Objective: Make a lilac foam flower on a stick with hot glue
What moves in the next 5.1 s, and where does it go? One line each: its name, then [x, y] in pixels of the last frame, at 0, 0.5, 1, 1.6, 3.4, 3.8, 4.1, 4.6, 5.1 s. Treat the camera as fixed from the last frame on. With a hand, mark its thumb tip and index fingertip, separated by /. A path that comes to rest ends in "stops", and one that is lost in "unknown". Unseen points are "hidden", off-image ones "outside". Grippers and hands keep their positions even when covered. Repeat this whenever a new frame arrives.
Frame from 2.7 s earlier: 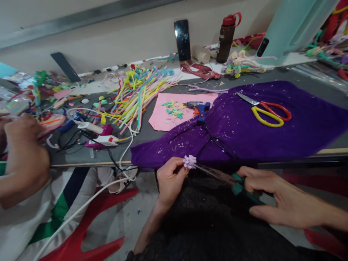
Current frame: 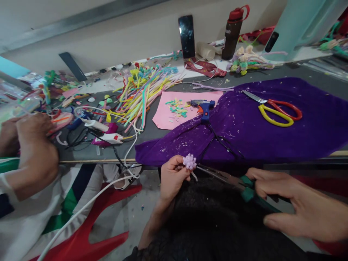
lilac pipe-cleaner flower: [190, 162] [192, 164] [192, 163] [191, 164] [182, 175] [188, 170] [188, 167] stops
green-handled long-nose pliers: [239, 186] [240, 187] [239, 185] [237, 186] [246, 207] [240, 199] [236, 193] stops
left hand: [192, 167]/[188, 166] [190, 168]/[192, 167] [190, 167]/[191, 167] [189, 167]/[190, 166] [185, 180]/[187, 178] [183, 176]/[187, 180] [184, 173]/[188, 176] [186, 170]/[189, 176] [186, 170]/[188, 174]

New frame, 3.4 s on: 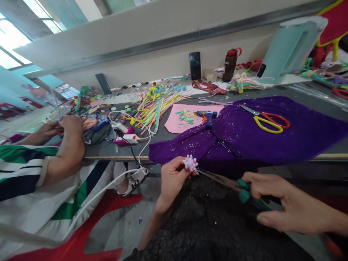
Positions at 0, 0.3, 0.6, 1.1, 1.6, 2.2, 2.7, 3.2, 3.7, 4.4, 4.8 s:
green-handled long-nose pliers: [242, 189] [238, 184] [234, 180] [233, 180] [234, 180] [235, 173] [240, 179] [232, 177] stops

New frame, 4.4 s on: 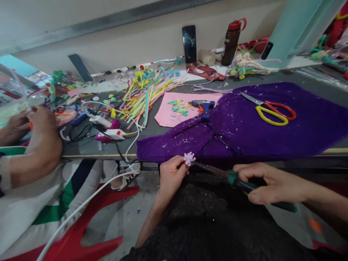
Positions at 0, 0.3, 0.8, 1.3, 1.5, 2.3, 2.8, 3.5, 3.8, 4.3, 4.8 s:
lilac pipe-cleaner flower: [189, 159] [187, 157] [189, 157] [190, 158] [190, 158] [190, 156] [192, 156] [191, 157] [185, 154] [183, 154] [183, 149]
left hand: [187, 163]/[190, 166] [189, 163]/[192, 163] [189, 165]/[192, 165] [190, 165]/[192, 165] [190, 164]/[193, 164] [190, 163]/[192, 166] [191, 163]/[193, 166] [190, 163]/[192, 164] [187, 160]/[189, 162] [188, 159]/[189, 162] [188, 153]/[192, 152]

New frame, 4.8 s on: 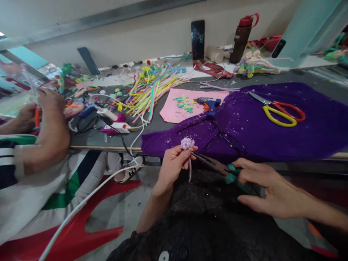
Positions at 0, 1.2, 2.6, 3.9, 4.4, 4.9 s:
lilac pipe-cleaner flower: [187, 144] [194, 148] [194, 151] [190, 148] [193, 149] [194, 150]
left hand: [192, 149]/[196, 148] [193, 153]/[196, 158] [194, 157]/[197, 164] [191, 153]/[196, 158] [193, 156]/[192, 166] [193, 156]/[193, 166]
right hand: [245, 197]/[247, 194] [240, 190]/[249, 189] [244, 192]/[250, 192] [245, 193]/[250, 191] [244, 192]/[248, 190] [241, 192]/[252, 191]

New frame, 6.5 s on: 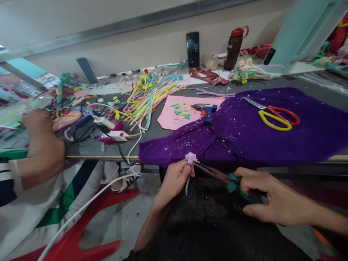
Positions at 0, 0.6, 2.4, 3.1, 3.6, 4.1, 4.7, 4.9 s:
lilac pipe-cleaner flower: [191, 158] [192, 158] [144, 154] [157, 152] [178, 149] [182, 152] [185, 153] [185, 154]
green-handled long-nose pliers: [232, 182] [231, 183] hidden [226, 174] [230, 173] [225, 176] stops
left hand: [191, 165]/[196, 173] [192, 165]/[197, 174] [151, 160]/[165, 159] [164, 157]/[176, 154] [184, 155]/[191, 156] [183, 158]/[190, 157] [187, 161]/[193, 158] [187, 161]/[192, 161]

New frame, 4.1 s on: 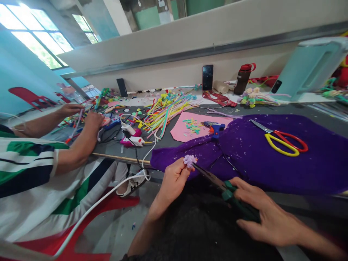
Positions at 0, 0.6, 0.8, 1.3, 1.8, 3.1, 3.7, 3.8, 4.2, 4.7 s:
lilac pipe-cleaner flower: [190, 161] [192, 162] [193, 163] [193, 162] [194, 164] [195, 166] stops
left hand: [191, 166]/[196, 167] [193, 169]/[199, 168] [193, 170]/[198, 171] [193, 169]/[196, 170] [194, 170]/[200, 165] [193, 172]/[200, 172] [194, 174]/[197, 177] [193, 174]/[197, 177] [194, 174]/[198, 176] [195, 173]/[198, 174]

